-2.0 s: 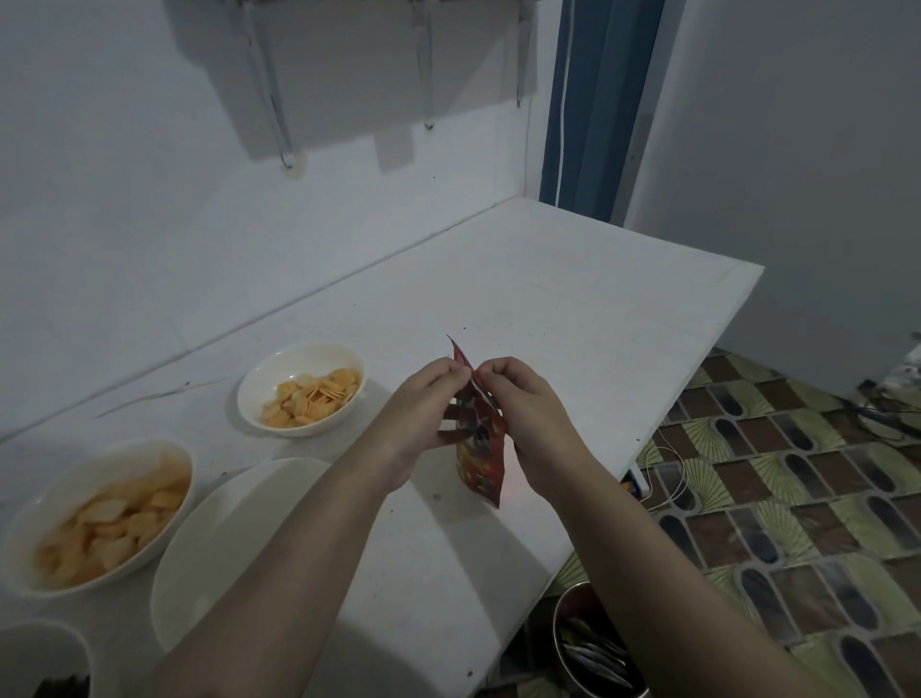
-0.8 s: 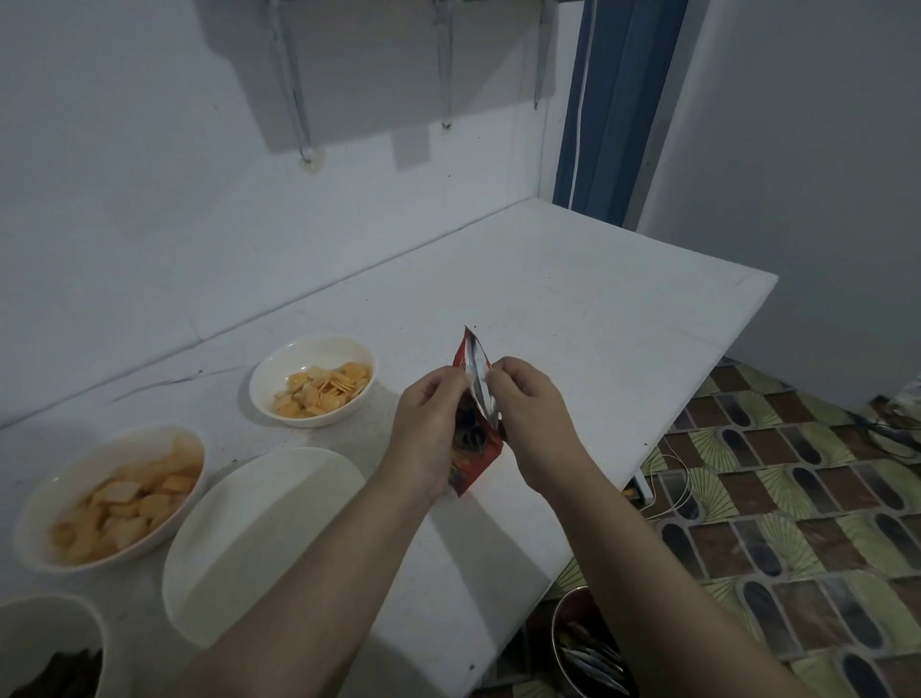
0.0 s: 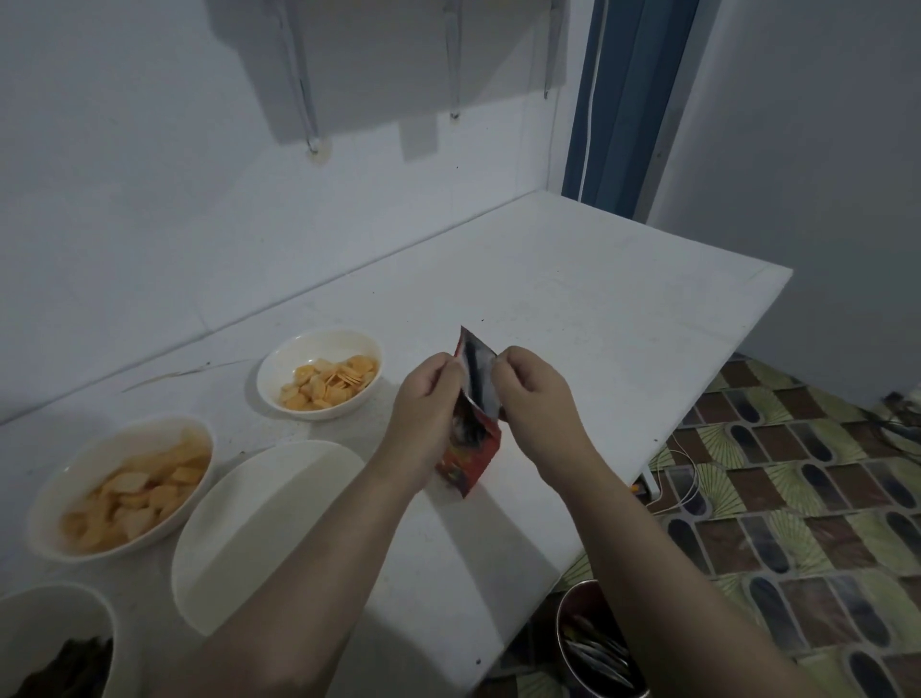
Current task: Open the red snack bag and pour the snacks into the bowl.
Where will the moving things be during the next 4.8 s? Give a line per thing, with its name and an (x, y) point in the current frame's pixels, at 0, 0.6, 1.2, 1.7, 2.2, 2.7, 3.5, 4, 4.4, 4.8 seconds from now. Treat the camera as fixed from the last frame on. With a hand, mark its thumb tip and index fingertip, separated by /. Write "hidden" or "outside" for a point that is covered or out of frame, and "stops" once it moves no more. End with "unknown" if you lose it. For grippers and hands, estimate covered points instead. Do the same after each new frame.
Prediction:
red Nips snack bag: (472, 414) (463, 364) (396, 348) (90, 421) outside (48, 461) (73, 504) (82, 487) (93, 483) (100, 490)
left hand: (459, 363)/(457, 393) (419, 359)/(439, 383) (328, 341)/(363, 343) outside/(50, 409) outside outside/(15, 426) outside outside/(3, 423) outside outside/(5, 427)
right hand: (500, 368)/(517, 391) (506, 321)/(509, 351) (457, 329)/(466, 361) (138, 390)/(140, 377) (18, 515)/outside (126, 450)/(104, 456) (165, 440)/(160, 437) (184, 430)/(172, 438) (210, 439)/(200, 444) (221, 447)/(207, 451)

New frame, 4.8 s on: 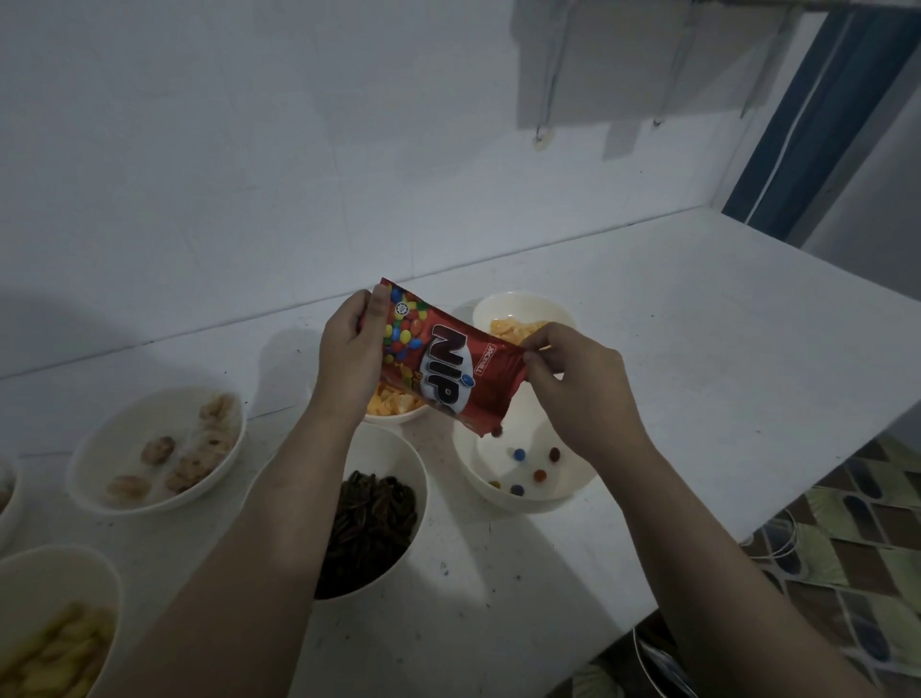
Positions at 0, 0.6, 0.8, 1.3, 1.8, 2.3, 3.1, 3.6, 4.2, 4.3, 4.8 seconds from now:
red Nips snack bag: (449, 361) (458, 363) (459, 360) (469, 362) (476, 358) (478, 358) (488, 371) (490, 383) (528, 376) (536, 366) (562, 358)
left hand: (378, 282)/(398, 302) (390, 277)/(411, 301) (389, 274)/(410, 297) (402, 274)/(418, 294) (415, 267)/(421, 301) (418, 268)/(422, 301) (446, 281)/(439, 321) (470, 297)/(465, 311) (499, 317)/(501, 313) (504, 316)/(505, 313) (546, 370)/(533, 340)
right hand: (533, 352)/(522, 353) (543, 358)/(530, 355) (543, 355)/(534, 358) (554, 362)/(545, 363) (557, 363)/(547, 358) (561, 370)/(550, 361) (557, 359)/(540, 372) (518, 321)/(516, 346) (602, 323)/(563, 310) (603, 322)/(571, 308) (619, 321)/(606, 333)

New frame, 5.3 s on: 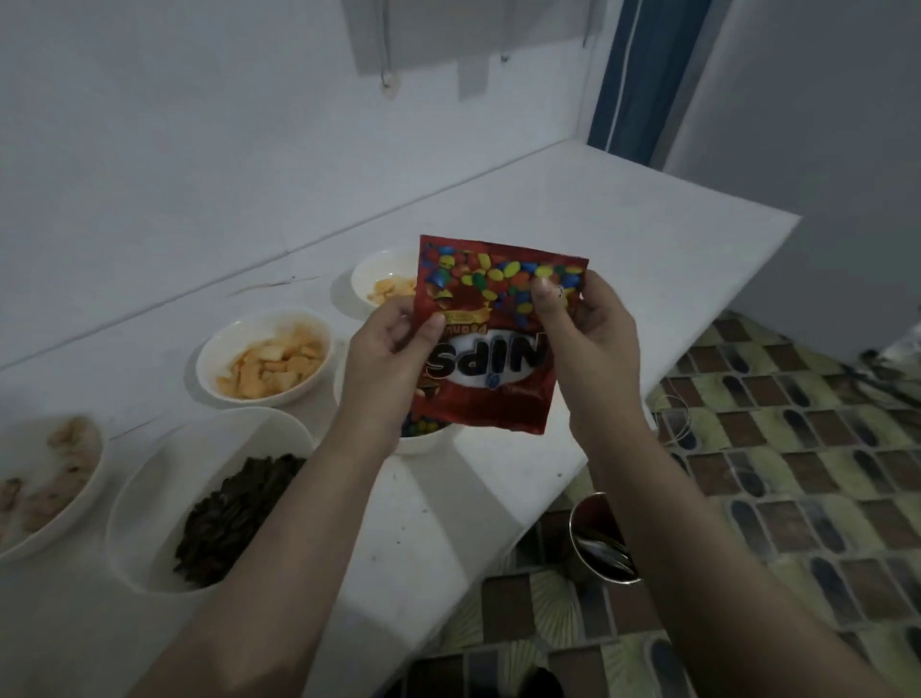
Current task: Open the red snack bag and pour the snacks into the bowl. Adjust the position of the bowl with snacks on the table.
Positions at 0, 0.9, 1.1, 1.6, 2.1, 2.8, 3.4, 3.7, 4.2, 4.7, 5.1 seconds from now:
red Nips snack bag: (492, 331) (685, 546) (644, 549) (621, 541) hidden hidden hidden hidden hidden hidden hidden
small white bowl with a few wrapped snacks: (36, 484) (36, 484) (36, 484) (36, 484) (36, 484) (36, 484) (6, 481) (1, 427) outside (13, 396) (13, 396)
left hand: (441, 312)/(439, 307) (627, 504)/(637, 510) (602, 512)/(608, 517) (611, 510)/(614, 515) (678, 453)/(692, 454) outside outside outside outside outside (305, 321)/(308, 308)
right hand: (538, 279)/(532, 279) (716, 563)/(710, 567) (667, 562)/(662, 566) (652, 536)/(644, 540) (758, 457)/(748, 471) outside outside outside outside (72, 426)/(57, 433) (343, 297)/(330, 303)

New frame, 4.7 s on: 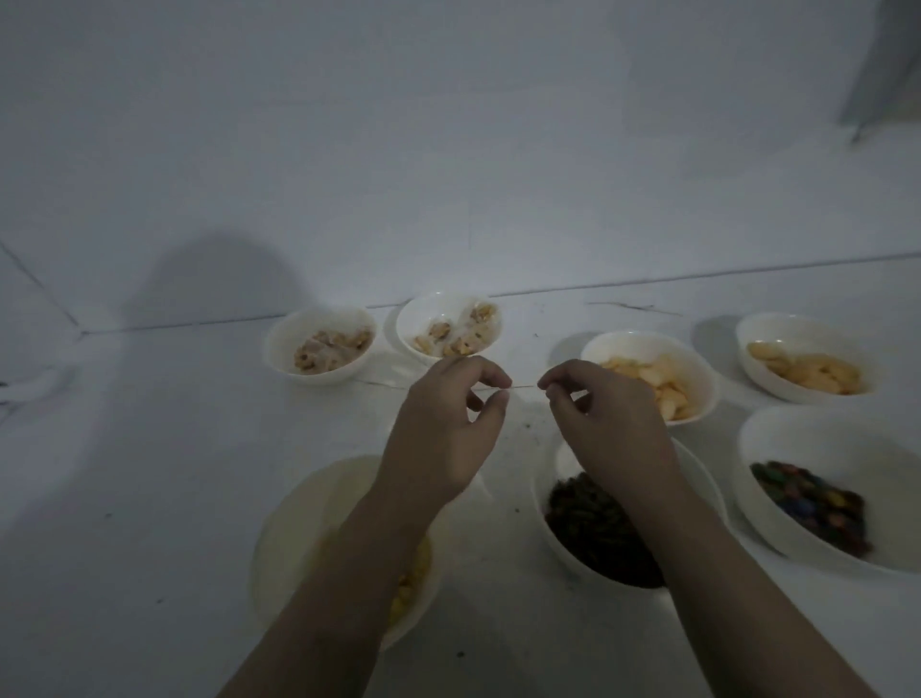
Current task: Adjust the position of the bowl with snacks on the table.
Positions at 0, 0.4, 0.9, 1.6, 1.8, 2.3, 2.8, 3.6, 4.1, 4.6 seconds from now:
large white bowl for colorful candies: (835, 489) (835, 489) (835, 489) (835, 489) (835, 489) (835, 489) (820, 454) (718, 382) stops
large white bowl of dark snacks: (627, 511) (627, 511) (627, 511) (627, 511) (627, 511) (627, 511) (626, 463) (611, 408) (571, 402) (540, 393)
large white bowl of yellow sticks: (348, 554) (348, 554) (348, 554) (348, 554) (348, 554) (348, 554) (348, 554) (348, 554) (365, 445) (384, 409)
small white bowl of square orange crackers: (651, 377) (651, 377) (643, 374) (587, 308) (577, 310) (573, 316) stops
small white bowl of thin orange chips: (806, 358) (806, 358) (795, 354) (692, 298) (699, 299) stops
left hand: (505, 391)/(511, 383) (753, 370)/(757, 358) (703, 396)/(706, 385) (610, 331)/(623, 321) (600, 338)/(613, 325) (690, 412)/(679, 400) (697, 485)/(671, 501) (594, 456)/(575, 446) (426, 485)/(411, 480) (425, 449)/(424, 450)
right hand: (554, 383)/(539, 382) (807, 362)/(780, 361) (793, 370)/(772, 367) (707, 319)/(680, 314) (712, 321)/(686, 315) (755, 388)/(735, 381) (761, 497)/(742, 481) (687, 458)/(659, 432) (524, 465)/(529, 432) (511, 436)/(501, 430)

